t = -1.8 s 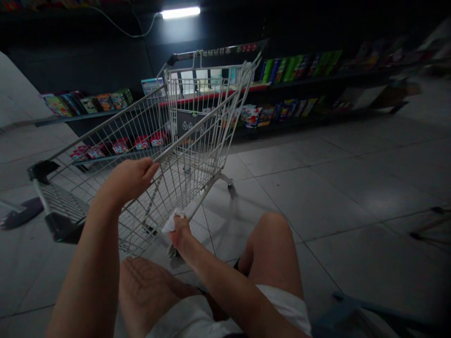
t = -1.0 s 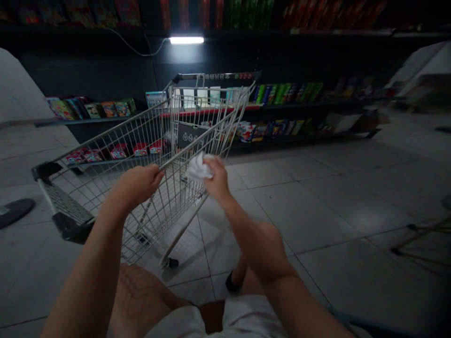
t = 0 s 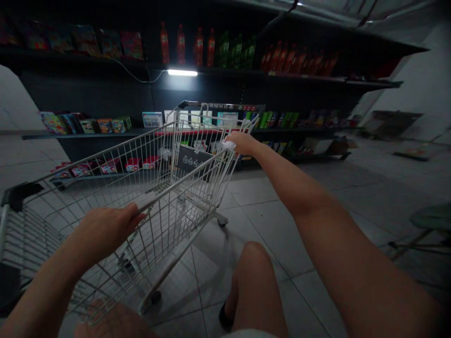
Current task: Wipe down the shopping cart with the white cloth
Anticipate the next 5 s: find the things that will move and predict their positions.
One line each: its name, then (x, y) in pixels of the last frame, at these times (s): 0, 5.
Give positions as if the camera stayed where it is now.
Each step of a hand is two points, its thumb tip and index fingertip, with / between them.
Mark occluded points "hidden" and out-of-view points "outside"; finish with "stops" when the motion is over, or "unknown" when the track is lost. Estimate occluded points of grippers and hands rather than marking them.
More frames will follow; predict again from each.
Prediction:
white cloth: (228, 146) (257, 160)
right hand: (230, 146)/(225, 146) (244, 168)/(242, 171)

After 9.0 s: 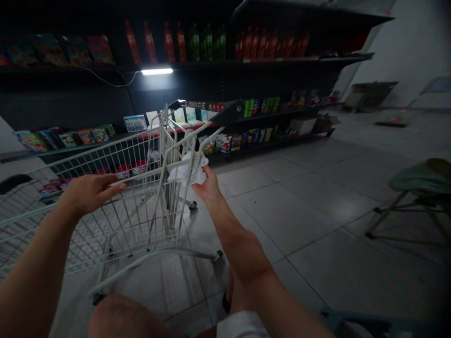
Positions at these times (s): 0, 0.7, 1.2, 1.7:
metal shopping cart: (116, 199) (69, 209) (63, 211) (50, 224)
white cloth: (189, 169) (130, 145) (144, 158) (158, 171)
left hand: (123, 185)/(118, 186) (107, 155)/(112, 178) (106, 160)/(108, 183) (113, 160)/(112, 159)
right hand: (195, 162)/(194, 161) (135, 145)/(134, 132) unknown

